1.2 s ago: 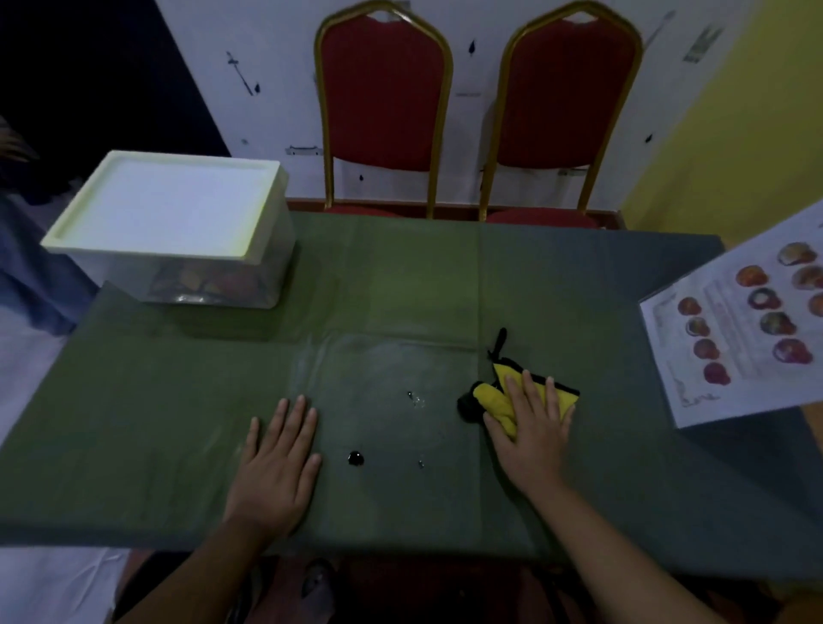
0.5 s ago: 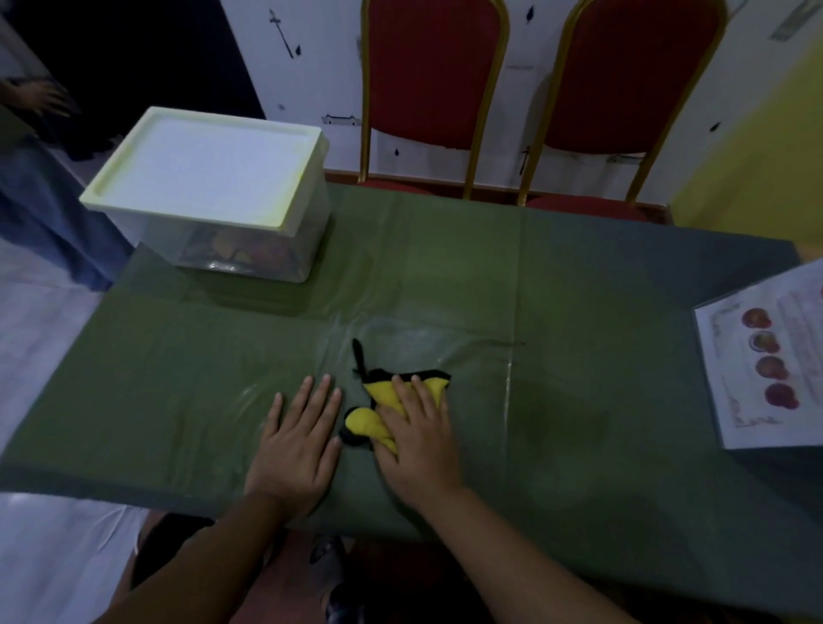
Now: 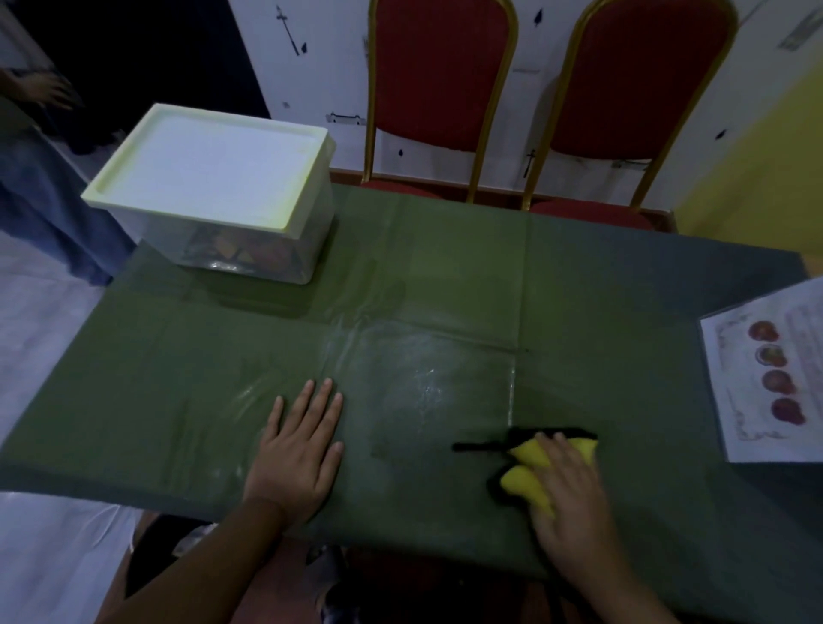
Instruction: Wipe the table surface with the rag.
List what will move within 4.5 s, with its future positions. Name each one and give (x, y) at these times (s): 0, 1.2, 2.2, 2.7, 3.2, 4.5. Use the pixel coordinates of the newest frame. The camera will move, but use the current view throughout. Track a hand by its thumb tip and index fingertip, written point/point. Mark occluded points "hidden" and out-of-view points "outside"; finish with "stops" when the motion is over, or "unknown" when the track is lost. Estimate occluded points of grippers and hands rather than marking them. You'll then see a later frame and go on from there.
yellow and black rag: (540, 464) (579, 435) (541, 479) (438, 358) (501, 372) (514, 529)
left hand: (336, 442)/(333, 396) (336, 442)/(333, 395) (337, 444)/(334, 395) (337, 443)/(335, 396) (337, 443)/(335, 397) (378, 438)/(365, 405)
right hand: (535, 503)/(524, 457) (573, 460)/(569, 429) (549, 523)/(532, 475) (426, 391)/(431, 371) (509, 414)/(502, 375) (519, 510)/(497, 485)

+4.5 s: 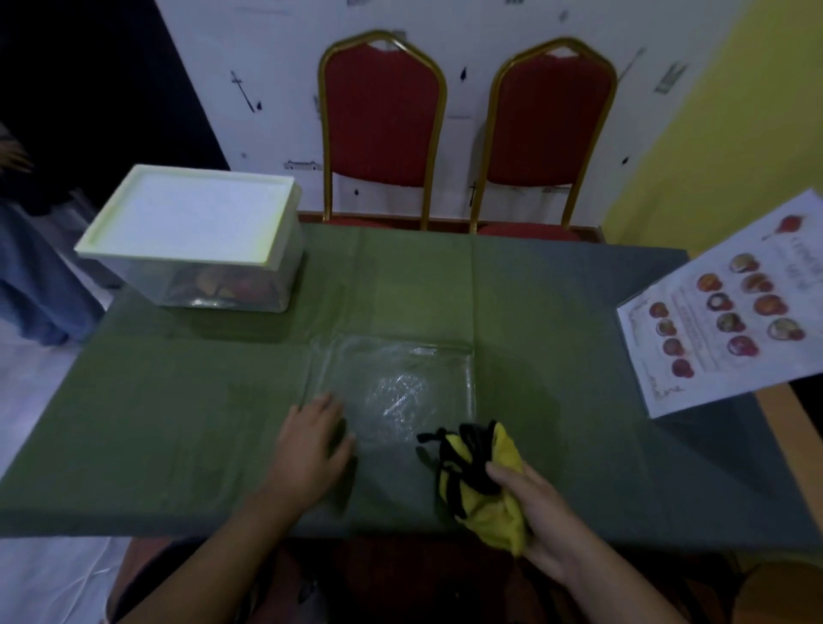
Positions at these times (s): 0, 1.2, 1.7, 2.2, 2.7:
yellow and black rag: (481, 482) (617, 509) outside outside outside
left hand: (362, 430)/(348, 408) (592, 496)/(615, 473) outside outside outside
right hand: (483, 465)/(465, 452) (656, 547)/(675, 532) outside outside outside

